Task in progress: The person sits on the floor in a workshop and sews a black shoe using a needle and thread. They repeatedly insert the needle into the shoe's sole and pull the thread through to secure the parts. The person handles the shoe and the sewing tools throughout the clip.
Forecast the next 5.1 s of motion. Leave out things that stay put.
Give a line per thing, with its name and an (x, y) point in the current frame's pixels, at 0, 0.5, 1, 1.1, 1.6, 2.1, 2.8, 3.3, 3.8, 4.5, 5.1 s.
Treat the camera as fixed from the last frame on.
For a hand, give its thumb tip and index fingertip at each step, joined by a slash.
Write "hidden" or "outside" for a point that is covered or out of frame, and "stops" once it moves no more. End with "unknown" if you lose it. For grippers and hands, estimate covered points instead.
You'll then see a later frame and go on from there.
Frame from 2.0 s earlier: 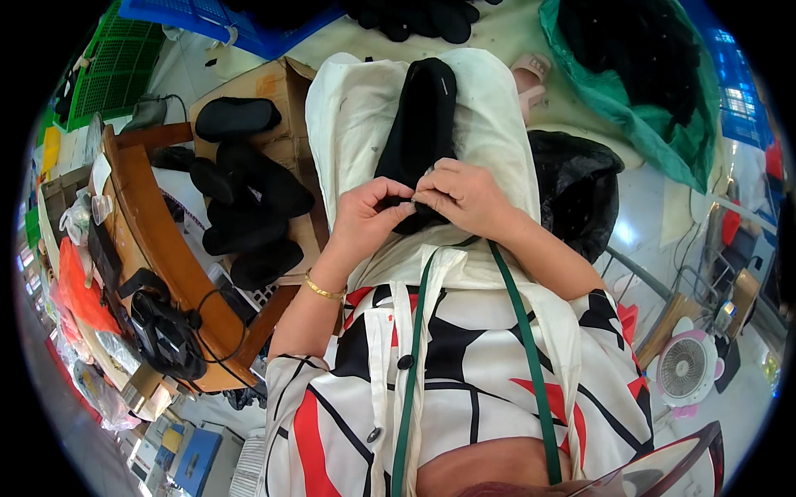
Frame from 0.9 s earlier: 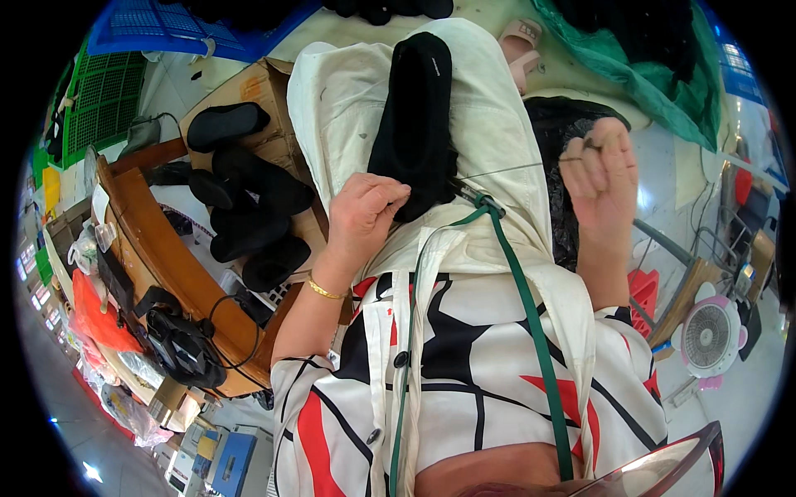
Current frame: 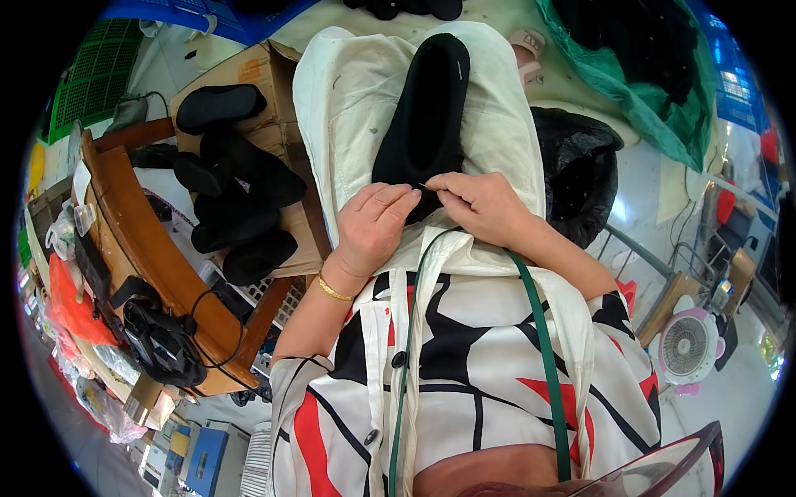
sewing needle with black thread: (423, 186) (408, 180) (397, 177) (398, 181) (512, 94) (424, 186) (421, 191) stops
right hand: (445, 195)/(433, 184) (424, 183)/(428, 173) (415, 179)/(414, 173) (412, 178)/(415, 173) (548, 82)/(533, 99) (443, 191)/(437, 184) (444, 197)/(433, 190) (433, 202)/(429, 191) (446, 197)/(433, 193) (435, 201)/(430, 195) (439, 196)/(428, 194)

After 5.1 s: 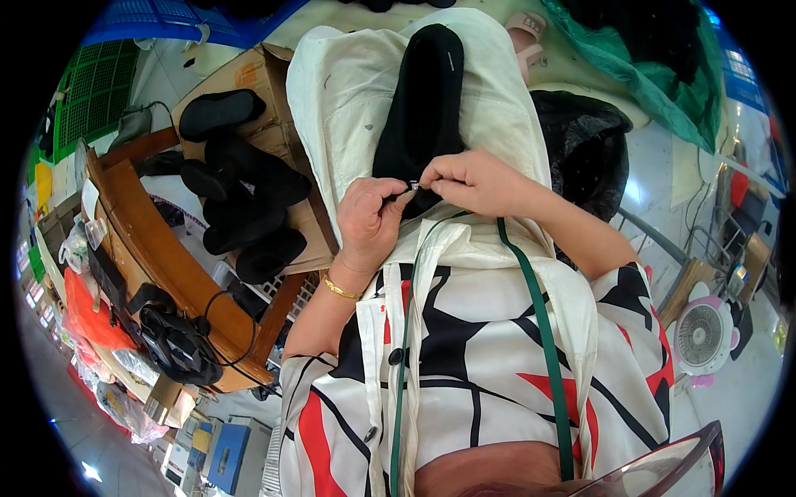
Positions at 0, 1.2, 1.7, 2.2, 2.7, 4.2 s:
black fabric shoe: (422, 114) (423, 110) (429, 92) (437, 63) (417, 166) (363, 84)
sewing needle with black thread: (417, 184) (403, 178) (373, 141) (375, 113) (377, 21) (696, 119)
left hand: (407, 193)/(401, 187) (415, 198)/(410, 188) (413, 201)/(411, 189) (406, 197)/(407, 185) (402, 195)/(408, 184) (273, 116)/(273, 89)
right hand: (439, 189)/(429, 186) (421, 179)/(421, 171) (378, 143)/(391, 146) (383, 108)/(381, 120) (390, 33)/(368, 52) (700, 141)/(673, 148)

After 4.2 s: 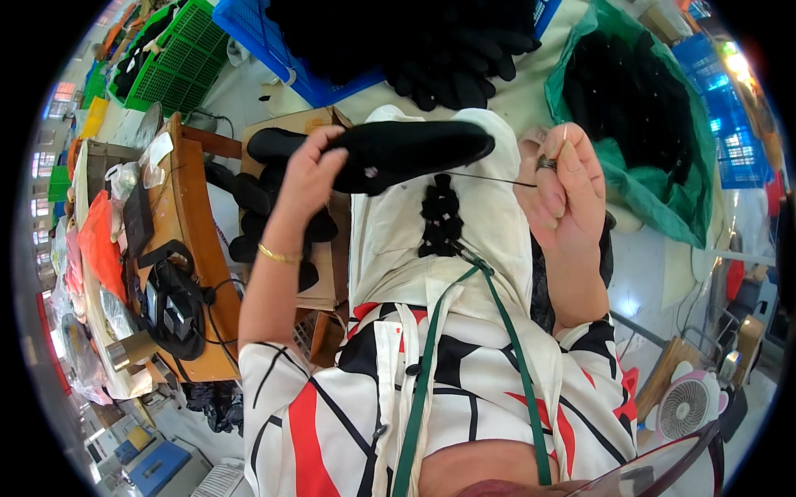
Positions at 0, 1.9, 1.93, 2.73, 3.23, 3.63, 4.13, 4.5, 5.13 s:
black fabric shoe: (404, 152) (401, 190) (401, 189) (408, 186) (416, 192) (404, 182) (406, 204) stops
sewing needle with black thread: (563, 134) (409, 179) (411, 177) (400, 184) (412, 272) (417, 200) (398, 168) stops
left hand: (342, 153)/(347, 136) (381, 175)/(380, 157) (383, 175)/(380, 157) (394, 175)/(391, 156) (423, 169)/(388, 147) (391, 157)/(374, 156) (383, 160)/(382, 162) stops
right hand: (570, 146)/(552, 153) (413, 184)/(427, 179) (417, 182)/(431, 178) (412, 192)/(416, 206) (419, 269)/(421, 258) (426, 212)/(413, 201) (411, 176)/(410, 177) (410, 173)/(408, 174) (410, 174)/(413, 171)

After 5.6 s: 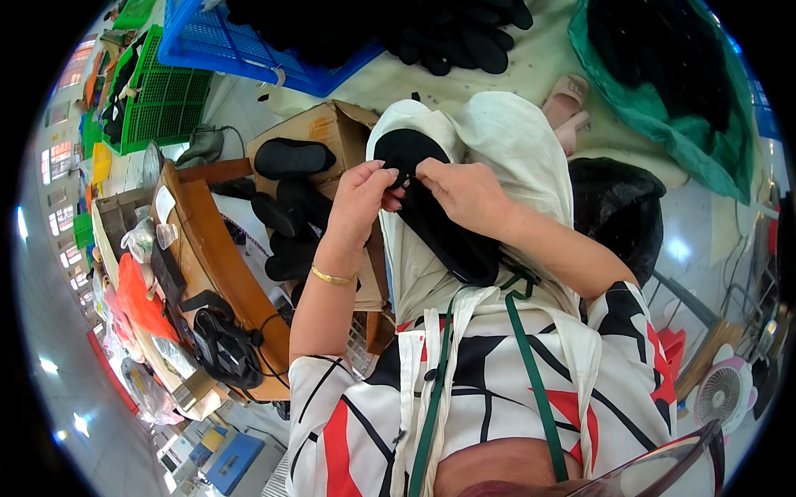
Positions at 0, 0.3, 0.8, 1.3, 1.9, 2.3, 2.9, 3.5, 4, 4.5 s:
black fabric shoe: (433, 216) (429, 218) (441, 223) (436, 206) (438, 206) (438, 220) (444, 220) (453, 260) (448, 270) (442, 273)
sewing needle with black thread: (413, 175) (415, 172) (399, 163) (514, 98) (439, 138) (405, 164) (412, 160) (484, 239) (470, 257) (484, 277)
left hand: (395, 171)/(399, 176) (393, 169)/(399, 175) (403, 171)/(404, 180) (399, 191)/(390, 179) (401, 194)/(398, 164) (416, 184)/(403, 163) (415, 167)/(414, 144) (467, 218)/(476, 198) (466, 225)/(473, 210) (480, 230)/(468, 234)
right hand: (428, 181)/(429, 178) (422, 176)/(424, 169) (407, 150)/(411, 152) (518, 80)/(512, 86) (449, 140)/(438, 128) (426, 133)/(420, 161) (422, 161)/(428, 186) (490, 239)/(486, 259) (465, 264)/(471, 269) (483, 294)/(485, 291)

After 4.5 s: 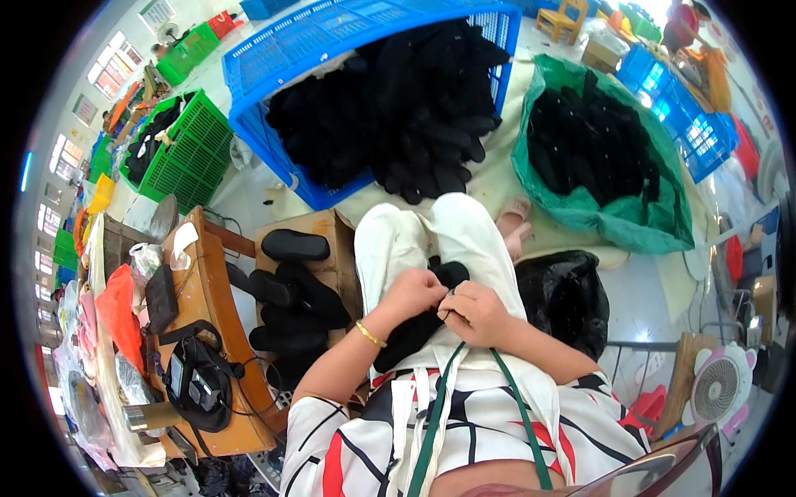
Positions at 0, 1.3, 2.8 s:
black fabric shoe: (414, 327) (425, 313) (425, 316)
sewing needle with black thread: (446, 296) (486, 278) (487, 322)
left hand: (443, 289)/(434, 295) (420, 277)/(420, 282) (437, 287)/(431, 277)
right hand: (447, 310)/(448, 306) (487, 272)/(484, 279) (494, 326)/(489, 320)

